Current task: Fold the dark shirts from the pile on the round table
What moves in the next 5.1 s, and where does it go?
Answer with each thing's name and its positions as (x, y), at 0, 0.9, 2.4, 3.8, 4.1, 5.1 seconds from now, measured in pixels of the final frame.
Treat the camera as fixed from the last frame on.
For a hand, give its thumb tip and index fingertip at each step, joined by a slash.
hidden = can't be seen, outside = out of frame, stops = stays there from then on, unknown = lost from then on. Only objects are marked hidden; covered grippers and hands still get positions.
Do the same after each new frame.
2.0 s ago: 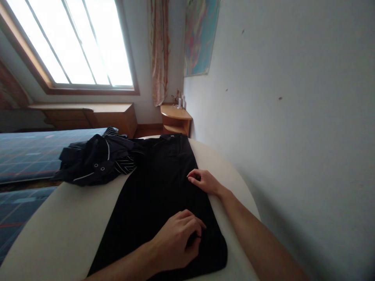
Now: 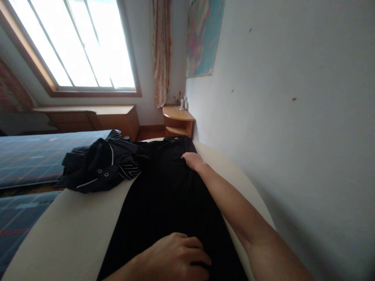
black collared shirt: (170, 198) (170, 197) (178, 193) (187, 192) (189, 192) (187, 189)
left hand: outside/(205, 280) (205, 277)/(217, 246) (212, 261)/(225, 238) (228, 247)/(239, 228) (185, 184)/(188, 174) (149, 154)/(153, 148)
right hand: (186, 158)/(181, 159) (182, 161)/(185, 154) (190, 154)/(194, 150) (195, 152)/(200, 149) (197, 151)/(198, 150) (191, 154)/(190, 154)

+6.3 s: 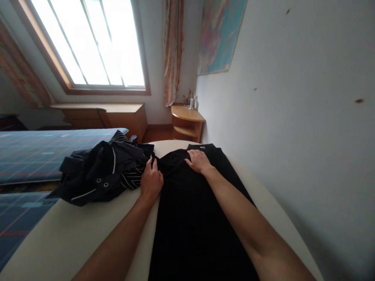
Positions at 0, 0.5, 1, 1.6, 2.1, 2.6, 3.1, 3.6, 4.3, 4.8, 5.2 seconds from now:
black collared shirt: (195, 203) (195, 202) (197, 208) (198, 206) (199, 207) (198, 207) (198, 205) (197, 202) (199, 209) stops
left hand: (158, 171)/(156, 158) (157, 171)/(156, 157) (156, 169)/(159, 154) (173, 175)/(179, 165) (174, 178)/(176, 172) (168, 178)/(169, 175) (167, 180)/(176, 175) (168, 182)/(178, 173) (167, 176)/(171, 173) (167, 178)/(164, 180) (168, 178)/(163, 180)
right hand: (186, 159)/(188, 151) (179, 157)/(182, 151) (167, 179)/(176, 163) (193, 154)/(190, 155) (188, 165)/(187, 159) (192, 165)/(189, 161) (179, 155)/(183, 154) (175, 150)/(177, 150) (176, 172)/(177, 164) (188, 172)/(183, 167) (185, 172)/(183, 166)

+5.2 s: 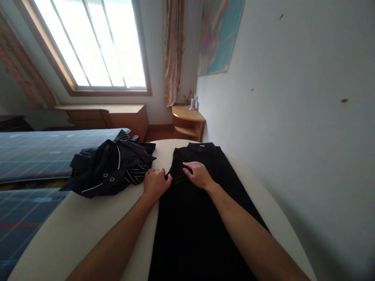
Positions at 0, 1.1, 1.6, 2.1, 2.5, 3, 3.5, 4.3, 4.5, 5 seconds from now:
black collared shirt: (198, 203) (198, 203) (199, 204) (202, 202) (203, 202) (203, 202) (207, 200) (212, 206) (209, 207) (200, 201)
left hand: (169, 174)/(164, 176) (168, 176)/(169, 170) (179, 178)/(181, 175) (187, 185)/(189, 184) (188, 187)/(190, 187) (187, 187)/(190, 186) (193, 183)/(197, 180) (198, 196)/(200, 183) (193, 193)/(195, 181) (188, 189)/(188, 174)
right hand: (185, 168)/(183, 163) (182, 172)/(183, 164) (186, 165)/(184, 159) (189, 165)/(190, 155) (190, 166)/(187, 156) (185, 161)/(183, 153) (193, 154)/(191, 144) (218, 182)/(211, 172) (212, 187)/(209, 172) (196, 167)/(197, 163)

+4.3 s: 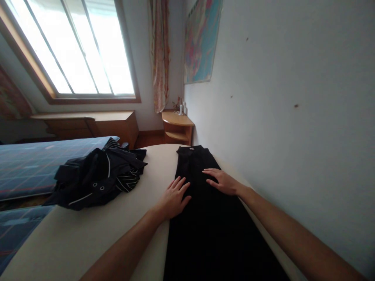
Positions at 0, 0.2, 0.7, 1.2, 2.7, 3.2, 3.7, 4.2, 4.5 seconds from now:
black collared shirt: (203, 205) (200, 205) (192, 201) (190, 194) (190, 192) (191, 201) (189, 207) (192, 208) (192, 208)
left hand: (190, 196)/(191, 183) (185, 194)/(187, 182) (180, 190)/(180, 176) (181, 191)/(181, 176) (181, 192)/(181, 175) (181, 191)/(180, 176) (180, 187)/(179, 175) (167, 229)/(177, 224) (149, 241)/(162, 250)
right hand: (207, 181)/(201, 173) (202, 186)/(199, 173) (187, 169)/(188, 165) (171, 149)/(172, 145) (171, 148)/(171, 146) (185, 166)/(184, 164) (188, 175)/(190, 166) (187, 183)/(182, 181) (184, 188)/(178, 185)

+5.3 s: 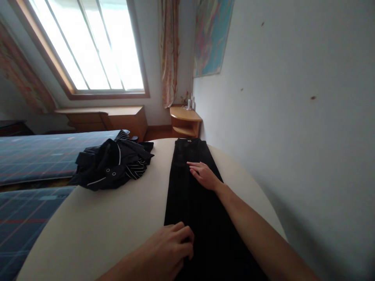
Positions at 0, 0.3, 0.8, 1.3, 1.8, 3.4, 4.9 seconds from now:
left hand: (178, 258)/(189, 262) (189, 267)/(195, 268) outside outside outside outside (185, 209)/(190, 188)
right hand: (190, 170)/(185, 168) (189, 171)/(186, 169) (188, 174)/(187, 165) (191, 171)/(187, 170) (196, 169)/(189, 164) (197, 172)/(195, 173) (178, 152)/(182, 150)

